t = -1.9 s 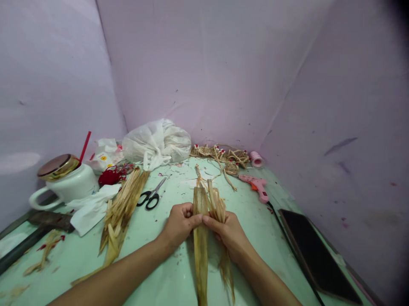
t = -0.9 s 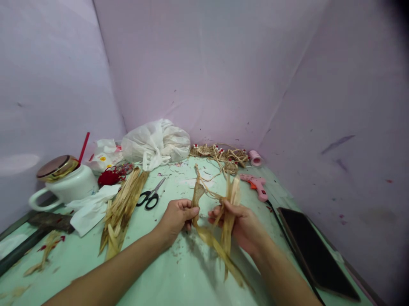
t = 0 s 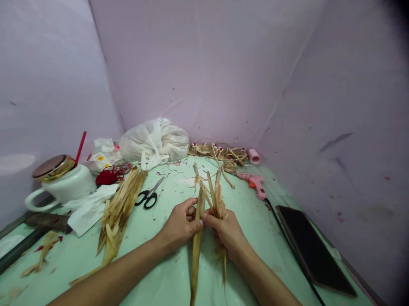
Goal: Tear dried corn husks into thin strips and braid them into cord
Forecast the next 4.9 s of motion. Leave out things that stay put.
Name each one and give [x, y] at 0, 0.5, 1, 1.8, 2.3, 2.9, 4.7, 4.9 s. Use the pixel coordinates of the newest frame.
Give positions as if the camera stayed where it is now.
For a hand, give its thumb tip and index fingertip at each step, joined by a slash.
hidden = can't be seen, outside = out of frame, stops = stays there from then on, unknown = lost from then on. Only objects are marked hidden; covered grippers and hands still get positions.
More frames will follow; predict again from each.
bundle of wide dried corn husks: [120, 208] [120, 208] [120, 208] [120, 208] [120, 208] [120, 208] [82, 166] [142, 211]
bunch of thin corn husk strips: [220, 219] [220, 219] [220, 221] [217, 223] [229, 217] [219, 223] [220, 220] [221, 219]
single long dried corn husk: [197, 235] [200, 235] [197, 233] [201, 236] [195, 224] [195, 234] hidden hidden
left hand: [208, 225]/[209, 207] [200, 217]/[198, 214] [195, 221]/[194, 218] [204, 219]/[196, 224] [193, 201]/[188, 206] [206, 214]/[211, 212] [72, 134]/[80, 130] [149, 182]/[156, 166]
right hand: [203, 215]/[206, 220] [204, 215]/[211, 219] [204, 215]/[209, 220] [199, 215]/[206, 226] [218, 197]/[220, 205] [203, 206]/[211, 217] [206, 203]/[211, 216] [209, 201]/[211, 209]

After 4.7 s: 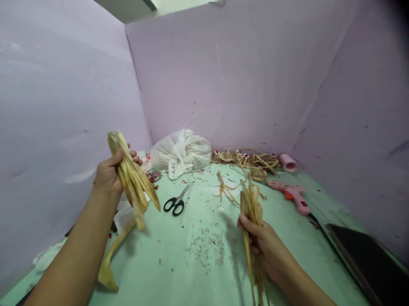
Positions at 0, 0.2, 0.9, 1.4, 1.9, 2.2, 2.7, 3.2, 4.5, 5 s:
bundle of wide dried corn husks: [131, 177] [178, 218] [220, 247] [217, 247] [213, 245] [212, 245] [213, 245] [214, 246] [219, 252] [214, 255]
bunch of thin corn husk strips: [254, 235] [255, 234] [251, 239] [253, 239] [257, 238] [260, 240] [265, 241] [262, 240] [255, 242] [253, 244]
left hand: [124, 152]/[129, 148] [181, 191]/[186, 176] [227, 231]/[232, 220] [221, 226]/[227, 216] [215, 219]/[218, 208] [215, 218]/[218, 207] [215, 218]/[216, 206] [217, 220]/[218, 211] [236, 234]/[234, 228] [233, 237]/[235, 230]
right hand: [237, 215]/[243, 229] [240, 212]/[242, 221] [228, 228]/[235, 233] [232, 229]/[238, 231] [237, 226]/[239, 227] [238, 229]/[241, 227] [243, 230]/[246, 231] [244, 233]/[244, 233] [234, 230]/[236, 233] [229, 230]/[232, 232]

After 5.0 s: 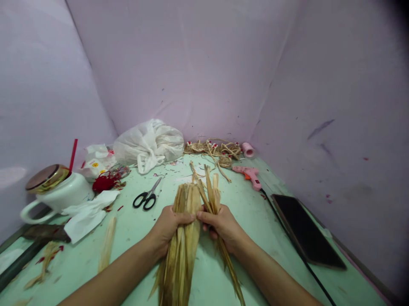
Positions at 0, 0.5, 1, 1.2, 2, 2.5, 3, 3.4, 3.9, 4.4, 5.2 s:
bunch of thin corn husk strips: [216, 222] [213, 222] [213, 222] [217, 223] [231, 213] [218, 221] [219, 220] [218, 219] [215, 221] [219, 221] [267, 203]
left hand: [199, 220]/[201, 214] [199, 220]/[201, 215] [196, 219]/[200, 216] [196, 217]/[199, 213] [197, 217]/[196, 211] [196, 220]/[203, 212] [191, 221]/[197, 210] [197, 218]/[200, 213] [198, 221]/[201, 216] [196, 217]/[200, 210] [193, 216]/[191, 212]
right hand: [196, 214]/[199, 216] [196, 219]/[199, 222] [202, 216]/[199, 218] [208, 212]/[203, 213] [212, 201]/[216, 202] [197, 214]/[205, 220] [199, 213]/[206, 218] [198, 216]/[204, 218] [198, 222]/[203, 225] [203, 214]/[200, 212] [265, 182]/[261, 185]

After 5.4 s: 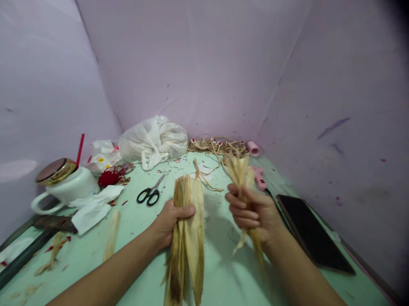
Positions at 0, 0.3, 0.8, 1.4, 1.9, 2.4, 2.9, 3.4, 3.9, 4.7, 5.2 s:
bunch of thin corn husk strips: [247, 207] [220, 220] [218, 220] [217, 221] [216, 221] [219, 221] [253, 213] [231, 218] [219, 221] [218, 222] [220, 219]
left hand: [197, 212]/[196, 208] [199, 213]/[200, 205] [200, 215]/[200, 209] [200, 216]/[198, 212] [202, 217]/[206, 213] [198, 214]/[202, 209] [197, 209]/[194, 207] [197, 212]/[195, 205] [202, 220]/[209, 213] [202, 218]/[206, 216] [201, 215]/[206, 207]
right hand: [240, 190]/[234, 195] [199, 208]/[205, 212] [198, 215]/[207, 215] [199, 217]/[207, 217] [202, 217]/[207, 221] [205, 210]/[202, 214] [240, 187]/[239, 186] [221, 209]/[219, 201] [199, 213]/[206, 217] [199, 215]/[200, 219] [205, 206]/[202, 210]

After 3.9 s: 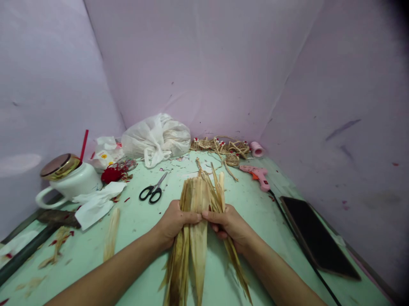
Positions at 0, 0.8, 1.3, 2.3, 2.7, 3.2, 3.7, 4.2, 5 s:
bundle of wide dried corn husks: [190, 235] [189, 236] [185, 234] [185, 235] [187, 235] [186, 236] [181, 230] [186, 235] [177, 229]
bunch of thin corn husk strips: [222, 221] [220, 223] [223, 220] [243, 219] [227, 219] [229, 214] [225, 218] [228, 222] [214, 227]
left hand: [204, 220]/[211, 213] [204, 218]/[208, 216] [204, 215]/[209, 207] [200, 206]/[202, 206] [204, 216]/[207, 206] [203, 214]/[206, 208] [193, 200]/[196, 197] [202, 207]/[203, 207] [187, 199]/[188, 201]
right hand: [201, 213]/[208, 217] [201, 215]/[202, 219] [207, 205]/[204, 210] [233, 206]/[229, 197] [205, 208]/[205, 209] [213, 199]/[219, 214] [201, 244]/[197, 210] [229, 192]/[221, 198] [198, 222]/[199, 243]

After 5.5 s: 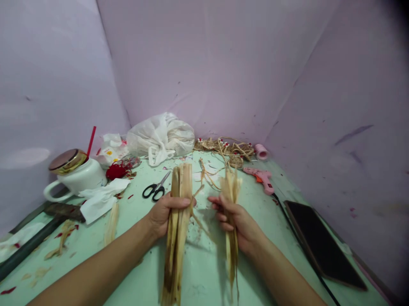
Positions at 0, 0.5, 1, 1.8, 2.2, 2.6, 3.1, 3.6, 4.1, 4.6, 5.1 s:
bundle of wide dried corn husks: [178, 226] [190, 234] [188, 236] [187, 236] [186, 235] [185, 235] [187, 237] [187, 239] stops
bunch of thin corn husk strips: [231, 221] [233, 224] [228, 224] [226, 224] [244, 221] [279, 217] [281, 220] [225, 224] [226, 223] [225, 223] [222, 224]
left hand: [191, 204]/[193, 205] [207, 211]/[207, 206] [208, 216]/[209, 212] [207, 215]/[212, 210] [204, 206]/[199, 209] [203, 207]/[196, 207] [207, 212]/[201, 208] [211, 217]/[208, 216] [206, 219]/[203, 217] [206, 217]/[203, 218] [203, 222]/[203, 223]
right hand: [217, 195]/[213, 200] [216, 200]/[223, 206] [209, 212]/[215, 217] [209, 211]/[210, 214] [231, 193]/[234, 198] [271, 182]/[276, 189] [277, 178]/[271, 192] [206, 209]/[212, 213] [206, 210]/[212, 215] [206, 215]/[209, 219] [210, 220]/[209, 225]

